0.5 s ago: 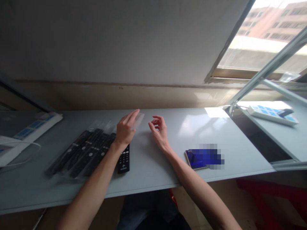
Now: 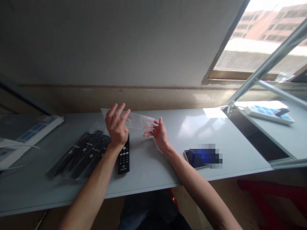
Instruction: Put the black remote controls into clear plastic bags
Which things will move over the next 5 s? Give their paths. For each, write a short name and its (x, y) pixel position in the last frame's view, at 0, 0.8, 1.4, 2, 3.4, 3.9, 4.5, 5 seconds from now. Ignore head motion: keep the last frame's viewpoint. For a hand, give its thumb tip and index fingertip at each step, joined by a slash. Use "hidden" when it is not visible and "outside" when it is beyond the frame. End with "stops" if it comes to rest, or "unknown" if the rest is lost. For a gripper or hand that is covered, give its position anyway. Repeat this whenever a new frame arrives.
clear plastic bag: (130, 121) (133, 118) (131, 120) (130, 122) (124, 128) (117, 129) (115, 127) (115, 130)
black remote control: (124, 155) (124, 155) (124, 155) (124, 155) (124, 155) (124, 155) (142, 127) (160, 124)
left hand: (125, 122)/(130, 109) (124, 117)/(129, 107) (144, 128)/(149, 121) (135, 125)/(143, 118) (142, 129)/(146, 127) (136, 124)/(138, 123) (131, 120)/(132, 118) (139, 126)/(140, 126)
right hand: (159, 117)/(147, 121) (147, 122)/(148, 127) (145, 125)/(145, 130) (149, 123)/(154, 121) (141, 131)/(142, 128) (128, 156)/(135, 145) (149, 126)/(146, 122) (176, 116)/(170, 116)

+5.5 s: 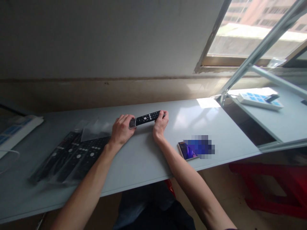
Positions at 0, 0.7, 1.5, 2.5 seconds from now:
clear plastic bag: (106, 128) (119, 125) (115, 129) (134, 121)
black remote control: (146, 119) (140, 118) (115, 129) (133, 123)
left hand: (133, 125)/(135, 121) (132, 124)/(134, 112) (132, 121)/(133, 116) (136, 125)/(136, 113)
right hand: (162, 110)/(158, 112) (159, 109)/(160, 112) (135, 119)/(133, 126) (150, 110)/(145, 116)

